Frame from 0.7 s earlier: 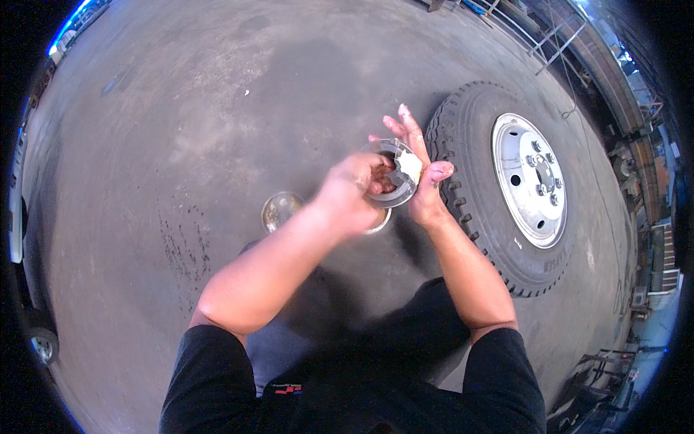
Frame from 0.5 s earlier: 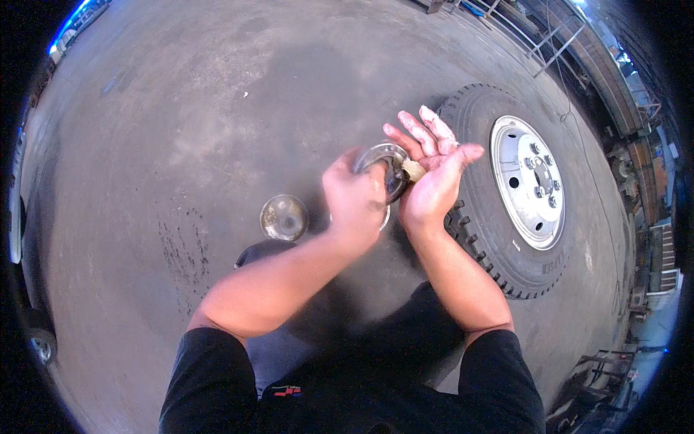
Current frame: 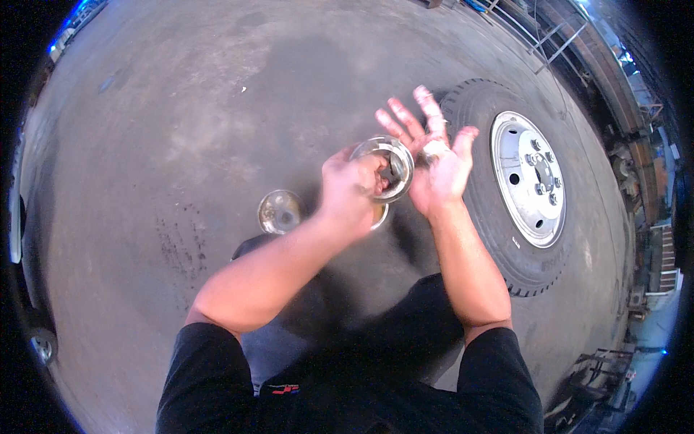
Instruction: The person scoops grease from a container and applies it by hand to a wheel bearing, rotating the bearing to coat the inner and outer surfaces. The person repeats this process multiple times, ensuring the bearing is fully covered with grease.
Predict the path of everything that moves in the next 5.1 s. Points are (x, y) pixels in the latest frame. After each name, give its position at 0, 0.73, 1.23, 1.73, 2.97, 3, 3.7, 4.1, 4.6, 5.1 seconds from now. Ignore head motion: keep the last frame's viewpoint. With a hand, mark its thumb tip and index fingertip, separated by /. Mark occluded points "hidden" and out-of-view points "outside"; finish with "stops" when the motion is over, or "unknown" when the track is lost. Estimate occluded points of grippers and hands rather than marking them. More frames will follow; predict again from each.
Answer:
left hand: (385, 159)/(384, 150) (390, 156)/(390, 142) (388, 156)/(382, 155) (380, 158)/(383, 146) (369, 153)/(358, 153) (368, 152)/(359, 152) (390, 175)/(392, 158) (383, 160)/(383, 161) (391, 169)/(389, 144) (392, 168)/(393, 155)
right hand: (474, 124)/(413, 97) (448, 121)/(400, 107) (467, 122)/(404, 92) (447, 166)/(410, 123) (405, 204)/(411, 152) (412, 203)/(420, 147) (456, 119)/(410, 108) (465, 147)/(398, 100) (466, 126)/(405, 111) (483, 128)/(408, 93)

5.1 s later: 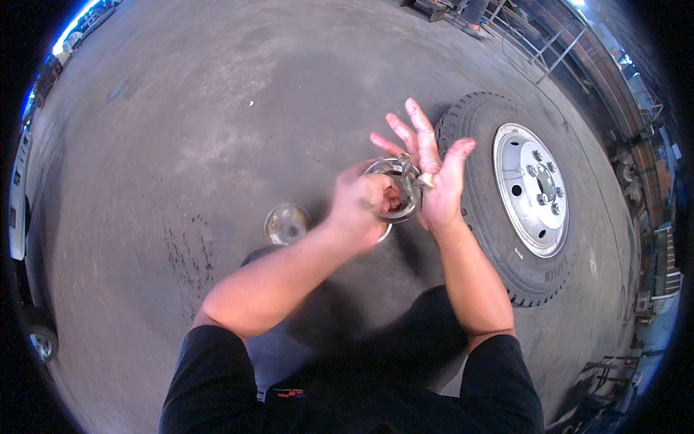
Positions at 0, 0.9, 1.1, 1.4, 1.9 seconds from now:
left hand: (395, 182)/(396, 169) (396, 191)/(400, 170) (400, 182)/(400, 168) (400, 189)/(385, 190) (388, 177)/(378, 178)
right hand: (481, 141)/(410, 109) (476, 137)/(406, 116) (444, 146)/(378, 140) (467, 140)/(378, 152) (504, 164)/(442, 152)

